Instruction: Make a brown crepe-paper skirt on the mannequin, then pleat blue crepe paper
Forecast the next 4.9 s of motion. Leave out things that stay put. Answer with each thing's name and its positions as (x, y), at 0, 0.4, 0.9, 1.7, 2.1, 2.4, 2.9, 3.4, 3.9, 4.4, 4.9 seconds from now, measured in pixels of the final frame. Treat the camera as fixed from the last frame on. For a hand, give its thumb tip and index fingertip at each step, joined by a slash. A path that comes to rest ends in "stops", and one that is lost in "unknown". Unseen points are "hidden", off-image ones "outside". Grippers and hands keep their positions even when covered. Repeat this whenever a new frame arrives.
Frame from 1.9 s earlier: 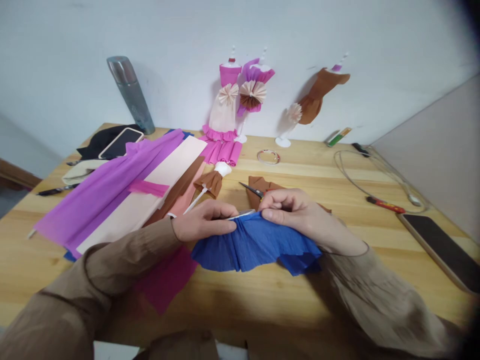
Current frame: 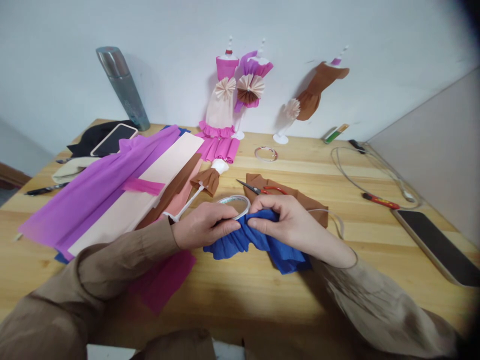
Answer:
blue crepe paper: (257, 235) (256, 236) (256, 236) (256, 239) (258, 236) (260, 235) (259, 237) (259, 238) (260, 239) (253, 240) (251, 245)
white tape roll: (233, 207) (233, 207) (232, 207) (230, 211) (233, 207) (234, 207) (235, 208) (235, 208) (236, 210) (241, 211) (240, 217)
left hand: (242, 224)/(231, 232) (243, 224)/(230, 232) (244, 227)/(227, 233) (244, 235)/(227, 238) (239, 222)/(230, 233) (239, 222)/(230, 233) (241, 223)/(233, 234) (242, 225)/(229, 236) (246, 230)/(232, 240) (245, 216)/(226, 228) (241, 218)/(230, 229)
right hand: (246, 221)/(252, 224) (247, 218)/(253, 225) (248, 218)/(252, 228) (244, 223)/(258, 224) (250, 218)/(259, 222) (253, 214)/(260, 218) (251, 218)/(256, 223) (252, 219)/(260, 220) (250, 221)/(261, 221) (244, 215)/(264, 214) (248, 211)/(257, 215)

